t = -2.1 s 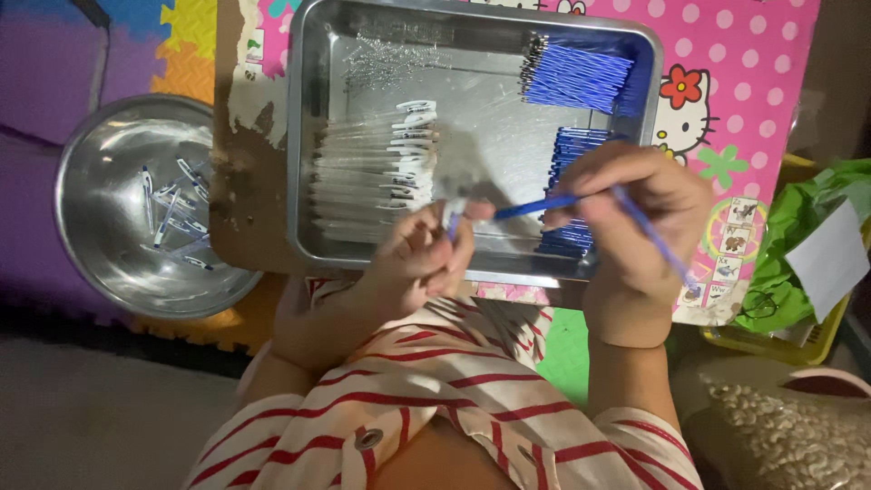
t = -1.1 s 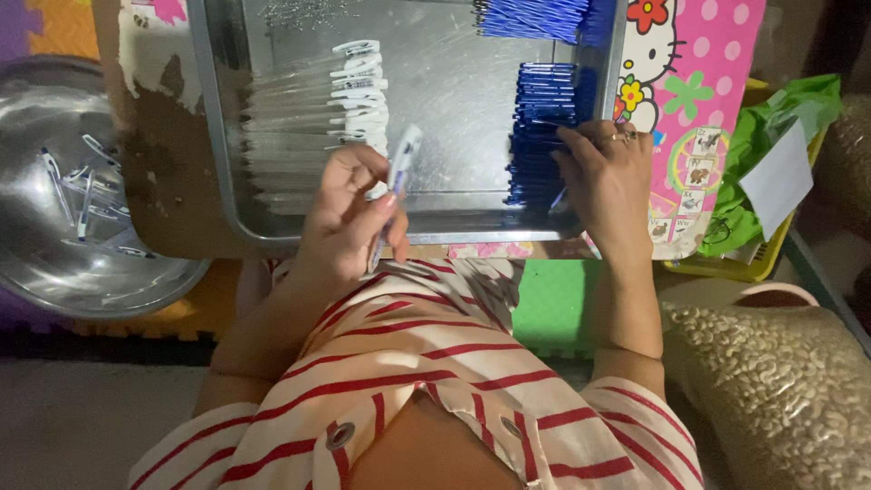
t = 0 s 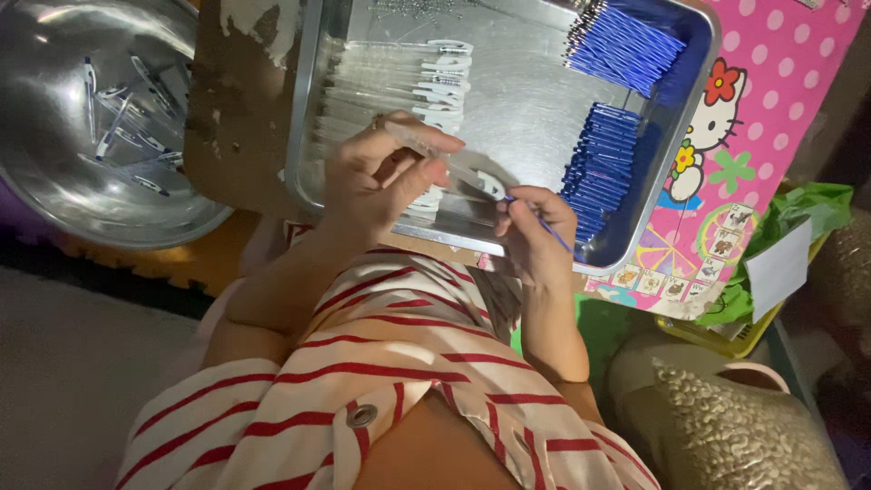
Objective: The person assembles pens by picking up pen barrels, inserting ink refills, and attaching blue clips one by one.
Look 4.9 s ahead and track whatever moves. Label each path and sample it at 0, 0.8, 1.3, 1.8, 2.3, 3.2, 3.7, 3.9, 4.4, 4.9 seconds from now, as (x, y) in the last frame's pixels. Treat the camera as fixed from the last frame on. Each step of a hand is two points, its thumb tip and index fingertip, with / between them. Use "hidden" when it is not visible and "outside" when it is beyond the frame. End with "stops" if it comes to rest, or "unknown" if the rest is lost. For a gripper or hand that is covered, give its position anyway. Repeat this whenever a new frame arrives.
clear pen barrel with white clip: (446, 161) (375, 118) (460, 177) outside outside (392, 15) hidden hidden hidden hidden
thin blue ink refill: (548, 229) (557, 240) (531, 241) (655, 88) (649, 80) (529, 135) (477, 165) (478, 171) (554, 159) (629, 149)
thin blue ink refill: (470, 178) (516, 196) hidden hidden hidden hidden hidden hidden hidden hidden
left hand: (442, 164)/(457, 149) (398, 143)/(384, 84) (456, 166)/(451, 169) outside outside outside (156, 114)/(164, 105) (217, 130)/(196, 137) (206, 133)/(196, 137) (211, 72)/(209, 96)
right hand: (515, 203)/(511, 192) (523, 202)/(519, 198) (507, 191)/(503, 182) (676, 12)/(670, 15) (673, 16)/(671, 21) (467, 97)/(474, 56) (435, 144)/(434, 131) (423, 142)/(434, 122) (530, 107)/(491, 88) (547, 145)/(557, 141)

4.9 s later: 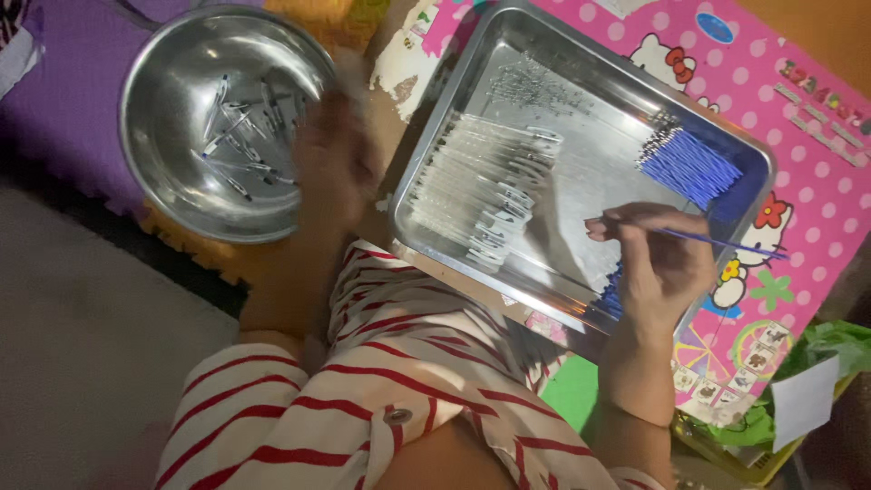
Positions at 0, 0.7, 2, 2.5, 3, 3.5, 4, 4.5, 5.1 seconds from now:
thin blue ink refill: (701, 238) (705, 373) hidden (747, 296) (793, 349) (681, 292) (690, 312) (681, 310) (599, 280)
clear pen barrel with white clip: hidden (599, 276) (582, 255) (598, 309) (588, 305) (538, 222) (540, 223) (541, 270) (534, 237)
blue pen plunger: hidden (687, 237) (659, 215) (722, 301) (774, 305) (640, 258) (701, 258) (680, 233) (652, 200)
thin blue ink refill: hidden (582, 293) (566, 275) (577, 319) (564, 315) (546, 275) (529, 237) (529, 283) (540, 248)
left hand: (359, 109)/(351, 127) (597, 266)/(638, 259) (574, 257)/(607, 237) (585, 306)/(612, 299) (573, 300)/(596, 297) (571, 250)/(582, 240) (537, 230)/(560, 174) (538, 285)/(565, 266) (544, 249)/(567, 245)
right hand: (629, 221)/(637, 220) (614, 316)/(644, 336) (589, 315)/(590, 310) (699, 295)/(685, 284) (782, 285)/(731, 274) (632, 271)/(633, 265) (687, 262)/(694, 255) (665, 264)/(675, 246) (553, 263)/(554, 248)

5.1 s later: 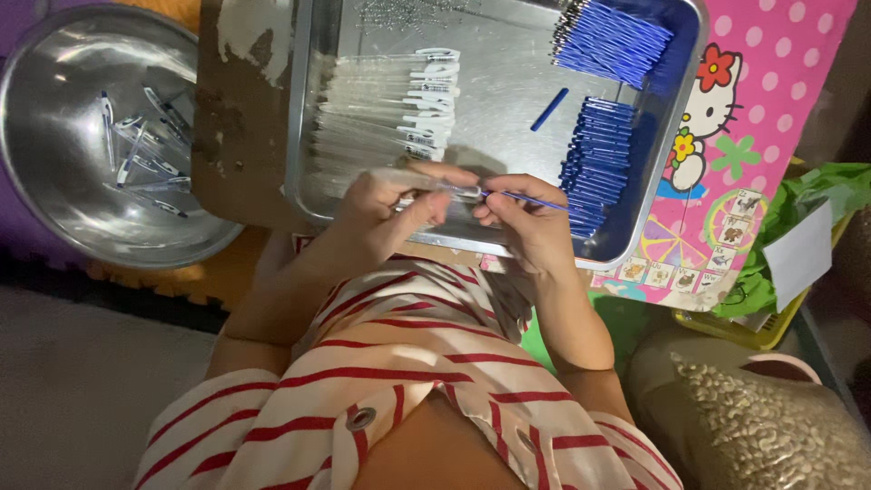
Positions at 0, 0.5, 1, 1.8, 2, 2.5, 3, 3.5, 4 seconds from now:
thin blue ink refill: (542, 204) (663, 218) (700, 230) (717, 247) (715, 246) (697, 232) hidden hidden hidden
clear pen barrel with white clip: (429, 186) (497, 128) (536, 94) (629, 90) (632, 93) (704, 75) outside outside outside
thin blue ink refill: (460, 191) (605, 166) (687, 164) (719, 176) (713, 182) (656, 159) hidden hidden hidden
left hand: (442, 197)/(470, 184) (507, 62)/(523, 50) (511, 83)/(544, 96) (607, 108)/(606, 106) (606, 110)/(604, 107) (657, 117)/(635, 113) outside outside outside
right hand: (490, 199)/(488, 183) (627, 180)/(631, 176) (681, 197)/(681, 191) (702, 213)/(701, 205) (700, 214)/(697, 205) (670, 186)/(671, 182) (682, 25)/(683, 22) (685, 45)/(684, 39) (684, 36)/(688, 17)

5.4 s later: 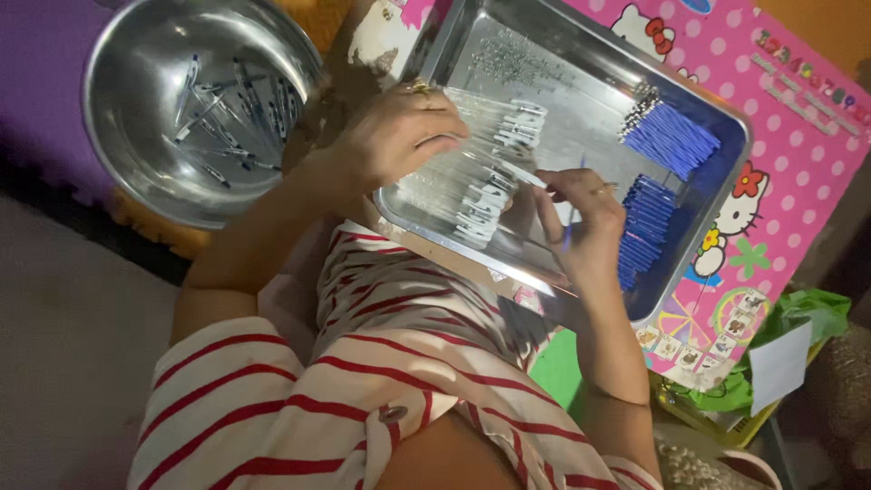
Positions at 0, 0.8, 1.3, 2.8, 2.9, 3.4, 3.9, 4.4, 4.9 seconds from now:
thin blue ink refill: (570, 218) (556, 179) (550, 166) hidden hidden (559, 140) (738, 220) (714, 296) (677, 307)
clear pen barrel with white clip: hidden hidden hidden hidden hidden (157, 55) (504, 187) (592, 228) (591, 232)
blue pen plunger: hidden hidden hidden hidden hidden hidden (557, 113) (646, 177) (640, 182)
thin blue ink refill: hidden hidden hidden hidden hidden hidden (491, 202) (575, 242) (578, 246)
left hand: (458, 140)/(467, 131) (288, 140)/(258, 135) (264, 149)/(259, 157) (281, 169)/(284, 158) (272, 169)/(278, 155) (107, 60)/(81, 50) (525, 139)/(565, 92) (613, 192)/(653, 168) (612, 199)/(648, 168)
right hand: (539, 184)/(538, 179) (519, 175)/(520, 163) (515, 164)/(513, 158) (551, 106)/(532, 71) (563, 101)/(540, 79) (541, 122)/(529, 103) (686, 200)/(689, 203) (642, 258)/(676, 268) (610, 263)/(631, 270)

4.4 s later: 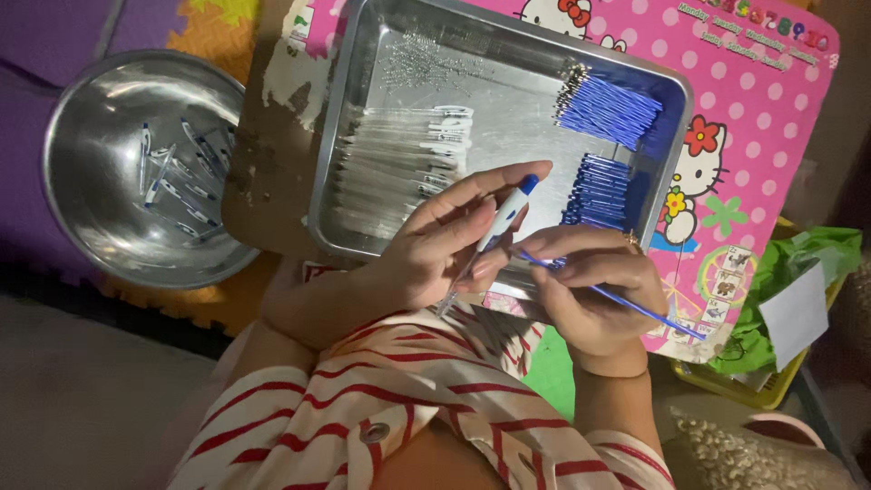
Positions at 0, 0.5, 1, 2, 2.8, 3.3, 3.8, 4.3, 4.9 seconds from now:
thin blue ink refill: (615, 297) (585, 312) (580, 316) (606, 238) (692, 263) (703, 289) (625, 272) (609, 284) (560, 236)
clear pen barrel with white clip: (486, 245) (489, 248) (493, 246) (511, 272) (487, 273) (463, 239) (437, 232) (490, 233) (450, 176)
blue pen plunger: (528, 184) (526, 188) (525, 199) (563, 243) (611, 232) (638, 219) (613, 230) hidden hidden
thin blue ink refill: (472, 263) (478, 265) (478, 268) (493, 284) (459, 292) (439, 264) (421, 256) (473, 242) (476, 185)
left hand: (493, 207)/(539, 170) (496, 213)/(537, 171) (498, 221)/(537, 182) (513, 250)/(531, 224) (505, 274)/(518, 260) (474, 241)/(486, 224) (446, 223)/(451, 209) (484, 247)/(496, 216) (450, 184)/(458, 165)
right hand: (541, 267)/(574, 273) (515, 276)/(532, 281) (509, 269)/(521, 272) (568, 246)/(560, 226) (669, 219)/(638, 214) (653, 220)/(660, 217) (619, 231)/(622, 228) (540, 254)/(556, 208) (516, 204)/(506, 190)

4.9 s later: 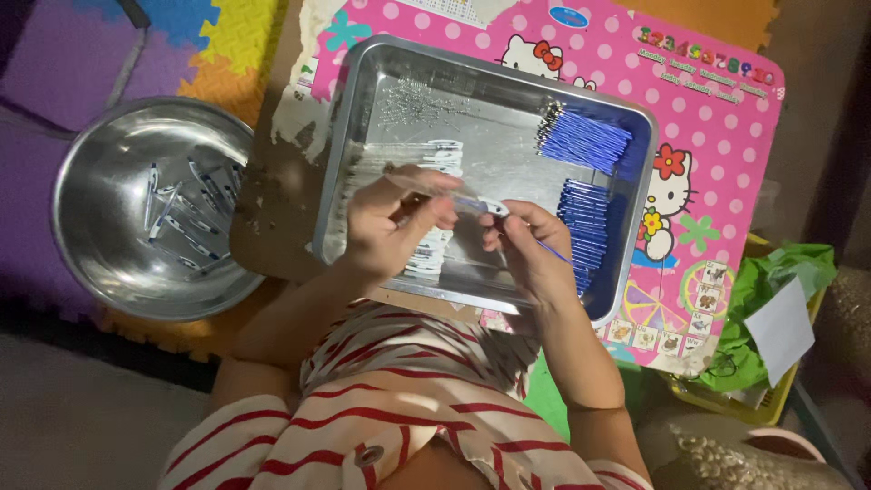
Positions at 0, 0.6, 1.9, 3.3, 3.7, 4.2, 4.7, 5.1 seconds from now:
thin blue ink refill: (550, 249) (562, 246) (605, 185) (442, 279) (490, 274) (558, 268) (635, 261) (707, 308)
clear pen barrel with white clip: (446, 193) (387, 146) hidden hidden hidden hidden hidden hidden
thin blue ink refill: (470, 203) (514, 214) hidden hidden hidden hidden hidden hidden
left hand: (447, 201)/(453, 183) (379, 141)/(394, 129) (388, 93)/(405, 85) (239, 180)/(243, 175) (159, 198)/(162, 210) (234, 240)/(220, 230) (218, 236)/(221, 226) (168, 147)/(128, 110)
right hand: (507, 221)/(497, 209) (529, 222)/(522, 218) (612, 145)/(609, 150) (413, 269)/(411, 256) (573, 167)/(576, 175) (580, 170)/(579, 173) (620, 226)/(612, 219) (699, 291)/(665, 240)

